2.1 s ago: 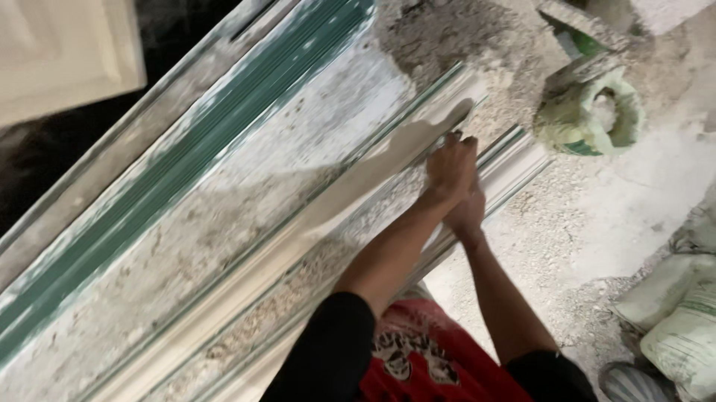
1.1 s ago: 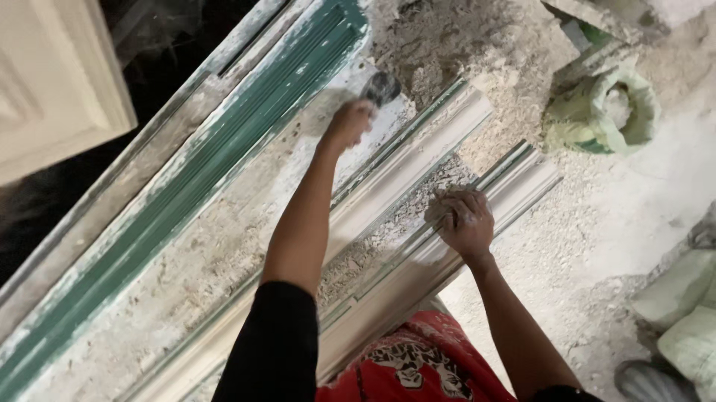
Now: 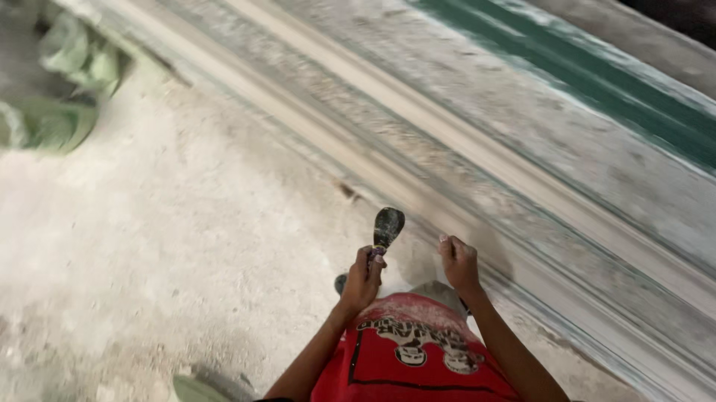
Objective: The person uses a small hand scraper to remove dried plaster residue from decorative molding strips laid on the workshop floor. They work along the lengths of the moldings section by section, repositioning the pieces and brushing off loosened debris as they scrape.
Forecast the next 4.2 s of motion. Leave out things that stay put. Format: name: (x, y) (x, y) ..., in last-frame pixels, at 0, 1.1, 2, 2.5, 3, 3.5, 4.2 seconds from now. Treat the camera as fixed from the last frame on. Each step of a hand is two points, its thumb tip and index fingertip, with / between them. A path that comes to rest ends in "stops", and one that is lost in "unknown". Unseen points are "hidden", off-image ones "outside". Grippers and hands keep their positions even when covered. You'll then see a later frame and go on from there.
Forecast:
small metal hand scraper: (385, 234) (174, 108) (236, 75) (202, 57) (187, 37) (187, 26) (185, 24)
left hand: (379, 258)/(376, 247) (181, 106)/(183, 111) (230, 79)/(232, 78) (193, 61)/(196, 54) (170, 49)/(170, 23) (174, 50)/(166, 33) (166, 25)/(182, 26)
right hand: (442, 238)/(445, 251) (200, 131)/(198, 104) (222, 70)/(239, 69) (184, 49)/(203, 51) (171, 35)/(196, 49) (183, 22)/(196, 44) (197, 62)/(217, 73)

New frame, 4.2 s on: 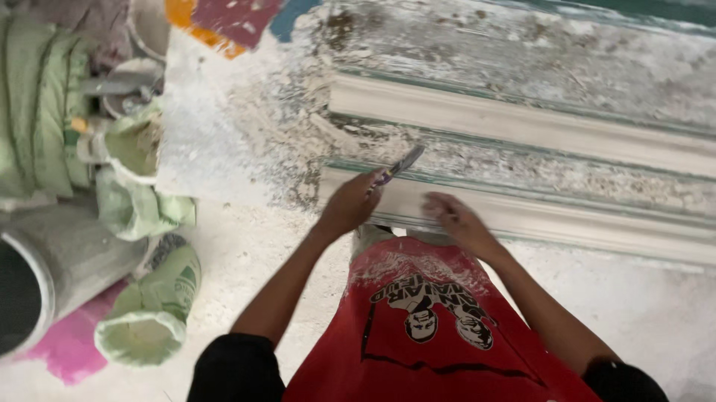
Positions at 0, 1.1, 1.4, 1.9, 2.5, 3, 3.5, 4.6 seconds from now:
small metal hand scraper: (395, 170) (419, 186) (454, 192) (566, 212) (581, 201) (445, 191) (650, 218) (618, 204)
left hand: (380, 184)/(382, 169) (397, 200)/(414, 187) (420, 190)/(443, 185) (544, 217)/(539, 214) (567, 204)/(555, 199) (410, 187)/(433, 183) (629, 216)/(627, 213) (600, 207)/(612, 197)
right hand: (439, 210)/(432, 197) (532, 220)/(585, 227) (534, 226)/(588, 233) (531, 228)/(595, 235) (530, 229)/(592, 237) (515, 230)/(573, 238) (531, 251)/(548, 240) (621, 241)/(674, 247)

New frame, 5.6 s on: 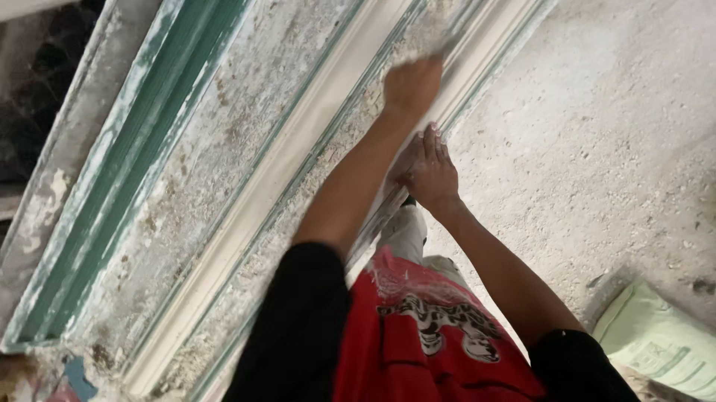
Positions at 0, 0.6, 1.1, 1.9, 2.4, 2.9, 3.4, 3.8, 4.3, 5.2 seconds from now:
small metal hand scraper: (443, 54) (409, 107) (430, 61) outside outside (447, 37) outside outside outside outside
left hand: (436, 60)/(433, 66) (393, 131)/(393, 122) (421, 81)/(426, 64) outside outside (444, 56)/(427, 43) outside (482, 23)/outside outside outside
right hand: (397, 179)/(423, 131) (392, 187)/(413, 146) (492, 73)/(496, 56) outside outside outside outside outside outside outside

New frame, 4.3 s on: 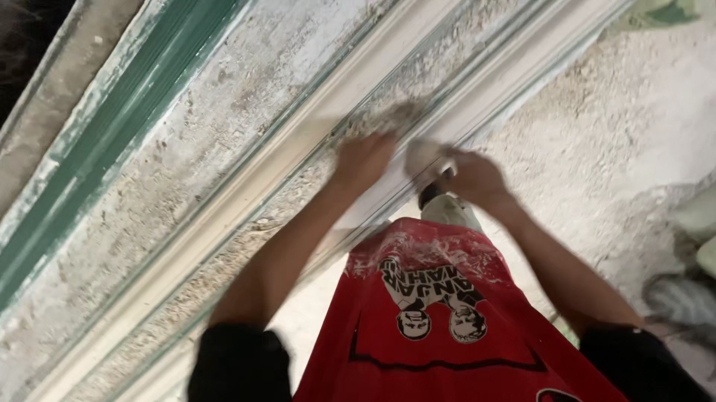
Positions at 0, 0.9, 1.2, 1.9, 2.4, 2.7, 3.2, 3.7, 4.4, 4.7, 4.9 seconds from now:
small metal hand scraper: (403, 125) (357, 174) (378, 166) (470, 83) (420, 119) outside (447, 82) (430, 100) (532, 6) outside outside
left hand: (395, 143)/(399, 135) (341, 197)/(358, 175) (365, 186)/(380, 164) (455, 100)/(453, 101) (415, 134)/(418, 118) (568, 4)/outside (437, 107)/(427, 88) (418, 120)/(413, 104) (526, 23)/outside outside (526, 12)/outside
right hand: (434, 178)/(446, 162) (480, 109)/(539, 47) (480, 109)/(539, 46) (479, 111)/(531, 61) (574, 33)/outside (564, 38)/outside (558, 36)/outside (565, 29)/outside stops

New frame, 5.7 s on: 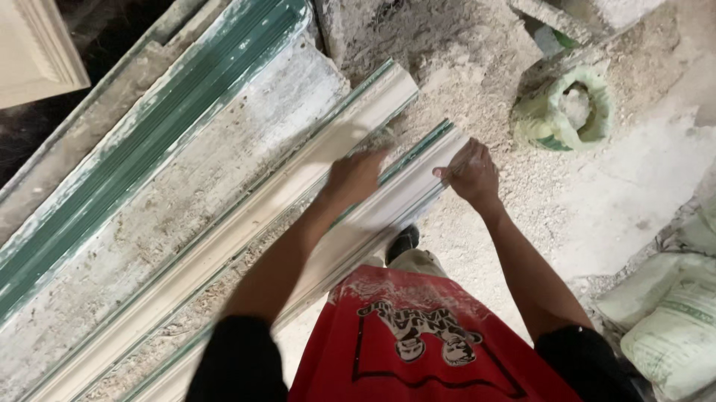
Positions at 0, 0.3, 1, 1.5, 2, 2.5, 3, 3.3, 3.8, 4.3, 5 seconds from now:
small metal hand scraper: (383, 145) (379, 155) (248, 340) outside outside outside outside outside outside outside outside
left hand: (370, 169)/(390, 148) (371, 176)/(374, 178) (268, 352)/(263, 348) outside outside outside outside outside outside outside outside
right hand: (432, 174)/(476, 138) (438, 172)/(478, 139) (289, 308)/(296, 303) outside outside outside outside outside outside outside outside

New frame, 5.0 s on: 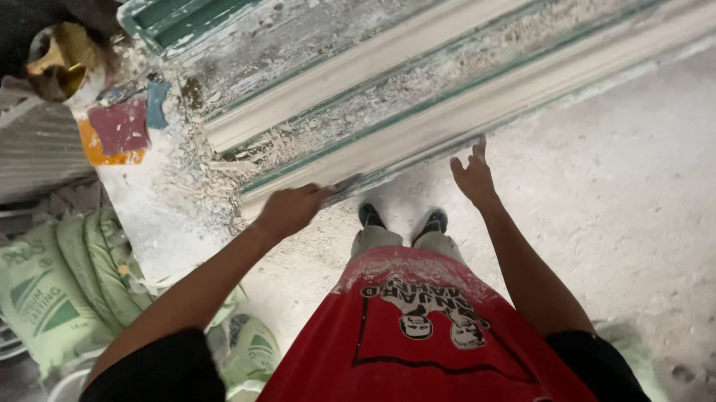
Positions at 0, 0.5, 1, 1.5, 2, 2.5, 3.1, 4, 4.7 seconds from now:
small metal hand scraper: (340, 186) (445, 141) (461, 137) (456, 141) (449, 142) (462, 135) (473, 135) (558, 108) (521, 111)
left hand: (316, 204)/(330, 190) (421, 154)/(426, 149) (434, 155)/(449, 139) (431, 145)/(437, 140) (428, 148)/(435, 143) (436, 145)/(444, 134) (445, 140)/(457, 134) (528, 118)/(535, 112) (503, 120)/(506, 113)
right hand: (449, 158)/(485, 129) (456, 156)/(489, 133) (462, 163)/(489, 136) (454, 164)/(474, 140) (524, 132)/(566, 102) (530, 126)/(563, 100) (542, 128)/(581, 102) (532, 126)/(579, 101) (569, 112)/(609, 88)

